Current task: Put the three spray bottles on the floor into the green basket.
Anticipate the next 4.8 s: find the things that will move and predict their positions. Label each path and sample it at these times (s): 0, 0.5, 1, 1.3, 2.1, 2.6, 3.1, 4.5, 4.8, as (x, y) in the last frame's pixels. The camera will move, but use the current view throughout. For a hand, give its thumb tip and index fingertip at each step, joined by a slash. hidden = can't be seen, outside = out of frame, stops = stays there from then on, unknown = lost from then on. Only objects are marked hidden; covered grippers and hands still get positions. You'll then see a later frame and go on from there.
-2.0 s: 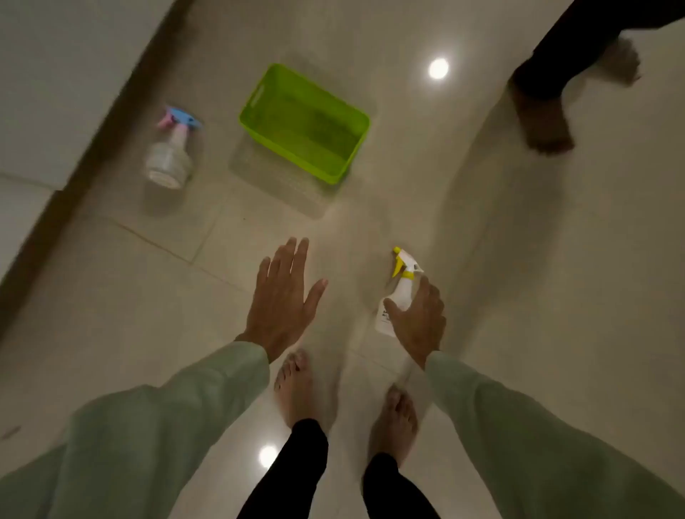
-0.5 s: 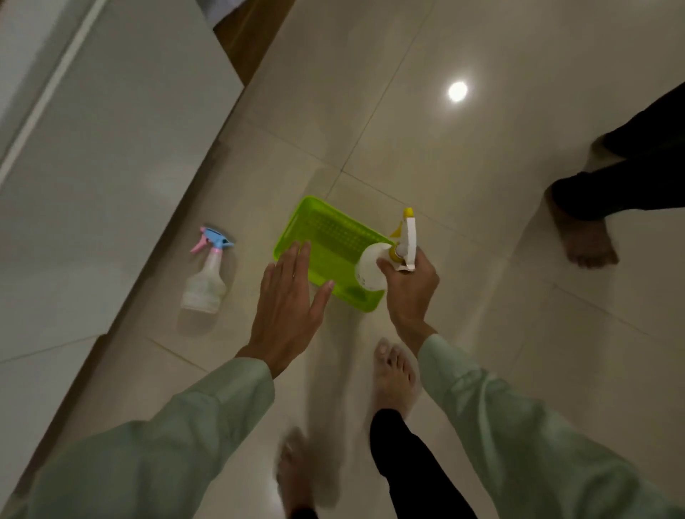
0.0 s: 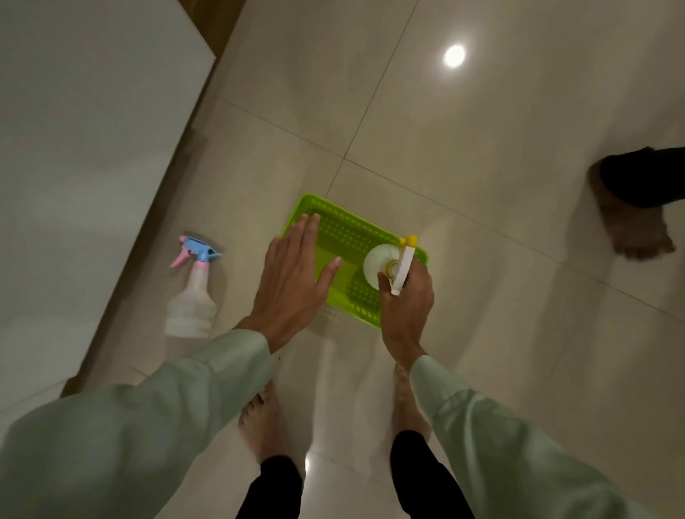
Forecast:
spray bottle with blue and pink trigger: (193, 296) (193, 296) (193, 296) (193, 296) (256, 285) (309, 237) (306, 233) (313, 231) (313, 231)
left hand: (335, 256)/(312, 214) (302, 270)/(280, 228) (182, 318)/(156, 279) (158, 316)/(135, 286) (161, 292)/(134, 249) (236, 250)/(214, 212) (246, 240)/(228, 205) outside outside
right hand: (381, 278)/(395, 264) (379, 302)/(420, 276) (225, 333)/(256, 307) (175, 293)/(217, 282) (237, 282)/(261, 259) (297, 232)/(325, 231) (296, 235)/(315, 229) (110, 395)/(143, 332) outside

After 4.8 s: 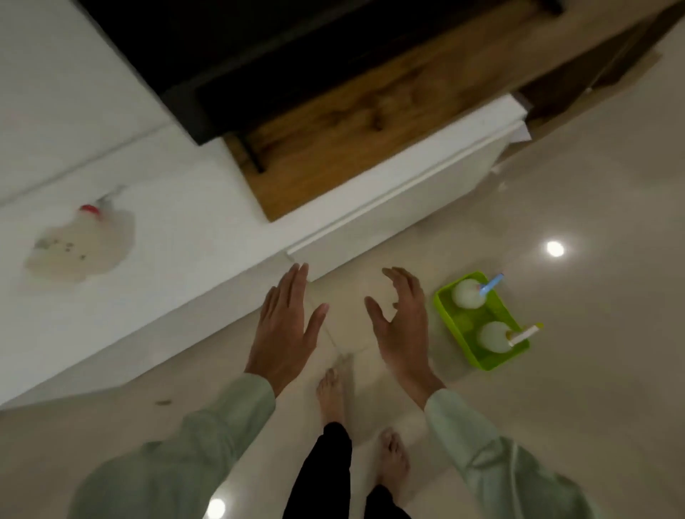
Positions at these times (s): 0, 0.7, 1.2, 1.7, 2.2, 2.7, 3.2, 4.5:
spray bottle with white trigger and red collar: (73, 242) (73, 242) (70, 231) (230, 255) (516, 316) (507, 307) (495, 320) (487, 318)
left hand: (323, 303)/(302, 264) outside outside (141, 257)/(125, 225) (434, 256)/(420, 212) (487, 252)/(481, 221) (468, 279)/(469, 256) (505, 288)/(496, 275)
right hand: (370, 300)/(383, 270) (8, 265)/(75, 240) (28, 246)/(92, 231) (193, 261)/(244, 245) (523, 281)/(514, 276) (499, 304)/(512, 299) (490, 323)/(499, 314) (521, 330)/(528, 334)

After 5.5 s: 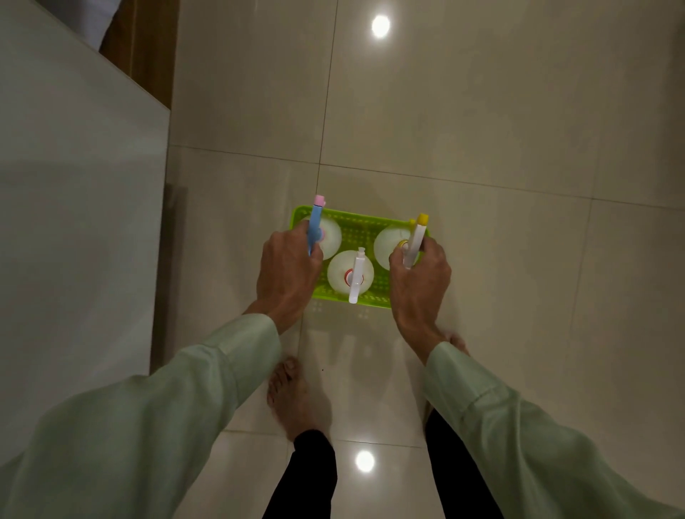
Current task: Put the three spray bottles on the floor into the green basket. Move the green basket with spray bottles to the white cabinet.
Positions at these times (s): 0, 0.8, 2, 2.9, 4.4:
spray bottle with yellow and white trigger: (398, 246) (399, 249) (399, 249) (399, 249) (290, 239)
spray bottle with blue and pink trigger: (322, 234) (317, 238) (317, 238) (317, 238) outside
spray bottle with white trigger and red collar: (351, 273) (350, 274) (354, 275) (356, 274) (197, 490)
green plastic basket: (358, 257) (358, 257) (358, 257) (358, 257) (200, 385)
left hand: (316, 240)/(316, 229) (300, 266)/(287, 258) (293, 266)/(285, 255) (294, 267)/(270, 243) outside
right hand: (404, 247)/(413, 244) (342, 277)/(356, 275) (345, 278)/(357, 275) (415, 286)/(446, 273) (464, 353)/(405, 327)

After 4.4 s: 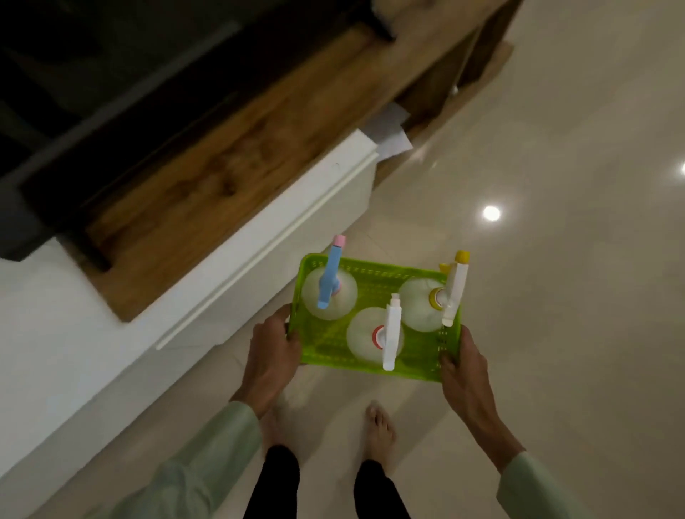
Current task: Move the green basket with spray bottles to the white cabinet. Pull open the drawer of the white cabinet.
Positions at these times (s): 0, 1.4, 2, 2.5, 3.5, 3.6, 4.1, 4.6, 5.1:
spray bottle with yellow and white trigger: (430, 301) outside outside outside stops
spray bottle with blue and pink trigger: (330, 289) outside outside outside stops
spray bottle with white trigger and red collar: (377, 335) outside outside outside stops
green plastic basket: (375, 318) outside outside outside stops
white cabinet drawer: (96, 423) (96, 423) (96, 423) (96, 423) (90, 427) (89, 429) (116, 438) outside outside
left hand: (294, 327)/(307, 309) outside outside outside (45, 490)/(82, 457) (43, 490)/(80, 455) (62, 511)/(94, 492) outside outside
right hand: (452, 359)/(443, 340) outside outside outside (148, 397)/(141, 406) (148, 395)/(137, 405) (149, 431)/(151, 432) outside outside

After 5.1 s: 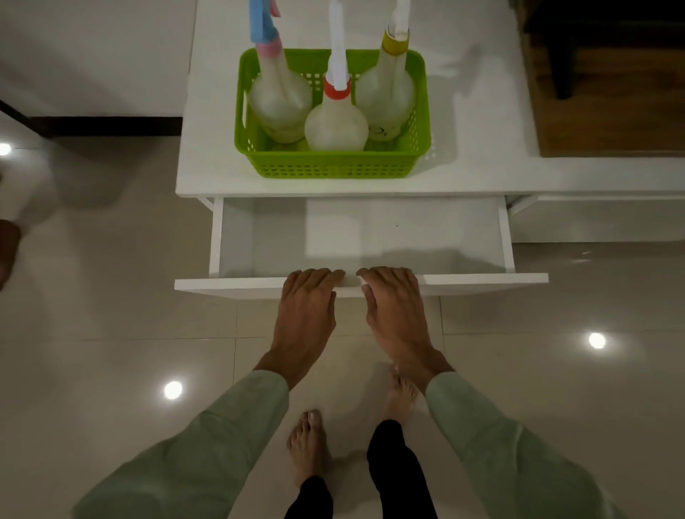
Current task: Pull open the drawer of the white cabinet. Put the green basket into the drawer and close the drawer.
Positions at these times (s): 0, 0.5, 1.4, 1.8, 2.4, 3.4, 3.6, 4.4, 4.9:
spray bottle with yellow and white trigger: (386, 86) (386, 86) (386, 86) (386, 86) (398, 103) (406, 275) (401, 279) (394, 292) (391, 294)
spray bottle with blue and pink trigger: (278, 89) (278, 89) (278, 89) (278, 89) (278, 114) (318, 277) (320, 280) (323, 293) (322, 295)
spray bottle with white trigger and red collar: (337, 116) (337, 116) (337, 116) (337, 116) (344, 143) (365, 311) (363, 312) (360, 322) (358, 325)
green plastic basket: (333, 116) (333, 116) (333, 116) (334, 117) (340, 140) (361, 297) (360, 300) (357, 310) (356, 311)
white cabinet drawer: (362, 268) (361, 317) (360, 333) stops
left hand: (327, 297)/(338, 274) (316, 366)/(338, 342) (278, 222)/(268, 194) (259, 120)/(239, 107) (234, 163)/(244, 131) (290, 320)/(289, 282) (292, 318)/(294, 288) (303, 322)/(298, 303) (299, 325)/(273, 292)
right hand: (370, 289)/(362, 276) (389, 355)/(382, 340) (417, 209)/(431, 194) (399, 112)/(427, 85) (440, 164)/(429, 116) (436, 322)/(434, 296) (425, 318)/(426, 302) (416, 318)/(420, 312) (422, 328)/(431, 306)

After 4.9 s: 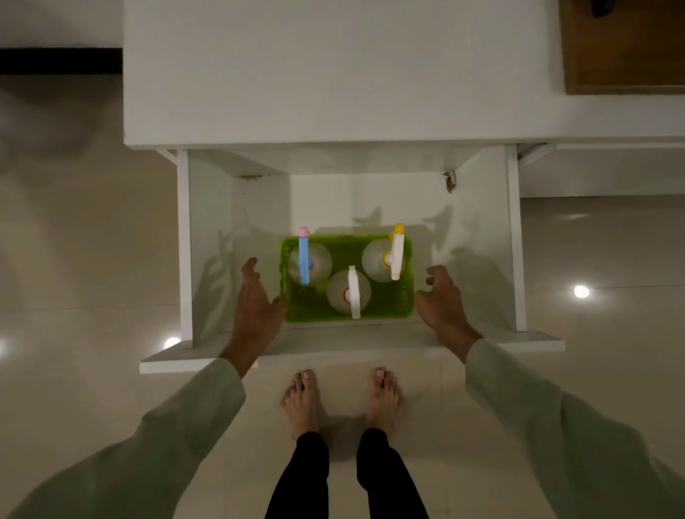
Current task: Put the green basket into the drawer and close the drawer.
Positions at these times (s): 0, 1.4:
spray bottle with white trigger and red collar: (349, 292) (347, 170)
green plastic basket: (347, 278) (372, 168)
white cabinet drawer: (352, 305) (349, 196)
left hand: (285, 295)/(255, 259) (335, 197)/(312, 139)
right hand: (417, 295)/(427, 271) (390, 205)/(406, 130)

